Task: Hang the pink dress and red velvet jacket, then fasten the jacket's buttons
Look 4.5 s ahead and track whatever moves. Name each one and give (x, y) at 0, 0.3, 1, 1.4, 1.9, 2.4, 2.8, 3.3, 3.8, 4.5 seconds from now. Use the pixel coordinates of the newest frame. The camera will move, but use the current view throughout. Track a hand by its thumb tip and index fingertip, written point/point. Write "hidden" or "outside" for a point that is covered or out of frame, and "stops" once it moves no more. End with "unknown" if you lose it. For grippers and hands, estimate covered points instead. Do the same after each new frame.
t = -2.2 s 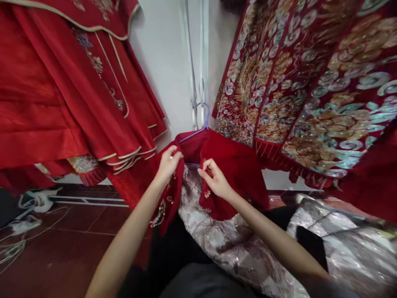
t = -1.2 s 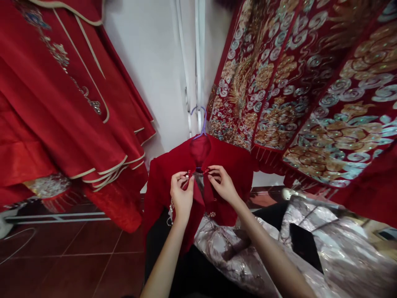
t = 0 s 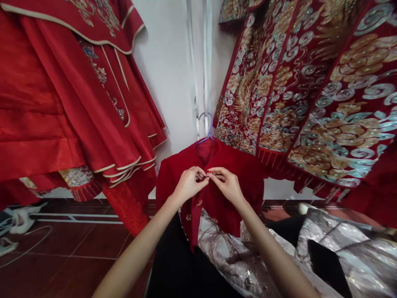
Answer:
left hand: (208, 179)/(207, 177) (205, 178)/(207, 177) (211, 185)/(210, 179) (208, 193)/(212, 190) (217, 197)/(214, 183) (189, 194)/(185, 190) (193, 195)/(188, 189) (191, 193)/(189, 189) (187, 193)/(187, 189) (187, 194)/(183, 184)
right hand: (211, 175)/(209, 171) (209, 176)/(211, 170) (218, 185)/(220, 172) (211, 203)/(215, 195) (226, 207)/(229, 195) (208, 220)/(212, 205) (204, 212)/(202, 205) (196, 193)/(193, 190) (192, 190)/(190, 189) (194, 188)/(190, 183)

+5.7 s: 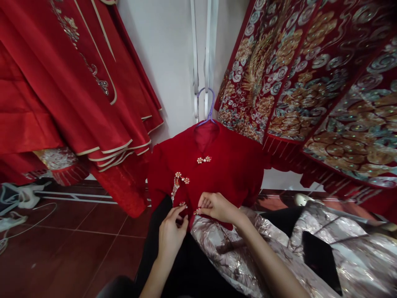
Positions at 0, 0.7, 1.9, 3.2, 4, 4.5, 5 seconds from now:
left hand: (185, 216)/(188, 207) (185, 209)/(185, 206) (185, 211)/(185, 208) (182, 188)/(180, 182) (184, 181)/(184, 180) (186, 180)/(185, 180) (190, 178)/(189, 179)
right hand: (198, 212)/(200, 208) (191, 206)/(191, 206) (205, 195)/(204, 197) (207, 211)/(210, 208) (205, 212)/(208, 209) (203, 213)/(206, 210) (210, 213)/(212, 209)

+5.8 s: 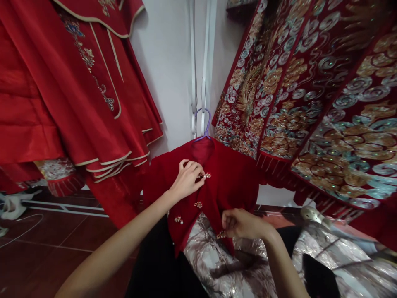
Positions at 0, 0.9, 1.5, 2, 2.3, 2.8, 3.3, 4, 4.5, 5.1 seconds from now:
red velvet jacket: (207, 185) (199, 165) (202, 162) (204, 163) (208, 176) (152, 211) stops
pink brocade dress: (220, 258) (220, 258) (207, 242) (207, 246) (202, 256) (207, 247) (208, 245) (218, 247) stops
left hand: (204, 177)/(204, 176) (170, 178)/(168, 185) (171, 160)/(167, 167) (163, 164)/(164, 165) (162, 161)/(160, 163) (164, 159)/(163, 162) (154, 165)/(158, 164) (171, 160)/(172, 161) stops
right hand: (223, 237)/(225, 230) (206, 183)/(218, 166) (235, 179)/(244, 164) (234, 166)/(247, 158) (248, 165)/(243, 170) (254, 165)/(248, 163) (262, 174)/(263, 175) (272, 187)/(272, 188) unknown

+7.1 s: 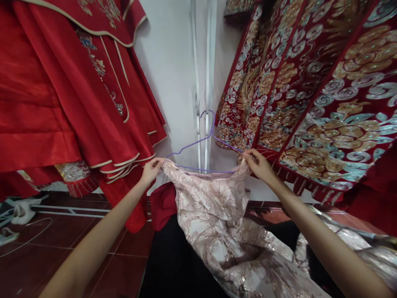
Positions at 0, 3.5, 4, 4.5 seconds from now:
red velvet jacket: (164, 204) (211, 163) (209, 163) (204, 162)
pink brocade dress: (220, 232) (225, 242) stops
left hand: (165, 160)/(165, 161) (166, 147)/(167, 150) (169, 154)/(161, 150) (164, 158)/(161, 155)

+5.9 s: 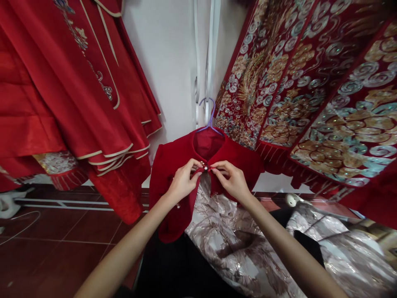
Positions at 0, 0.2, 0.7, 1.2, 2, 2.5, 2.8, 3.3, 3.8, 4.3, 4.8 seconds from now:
left hand: (201, 173)/(202, 168) (200, 172)/(203, 168) (207, 171)/(205, 169) (207, 172)/(206, 171) (210, 168)/(208, 168) (211, 175)/(207, 169) (204, 175)/(209, 177) (191, 185)/(196, 184) (193, 187)/(198, 186) (197, 192)/(195, 192) (186, 185)/(183, 178)
right hand: (215, 170)/(212, 168) (212, 169)/(208, 167) (211, 167)/(206, 165) (211, 169)/(211, 164) (213, 167)/(213, 162) (217, 178)/(224, 163) (219, 188)/(219, 174) (240, 171)/(240, 169) (200, 195)/(197, 186) (196, 196)/(198, 192) (196, 183)/(194, 179)

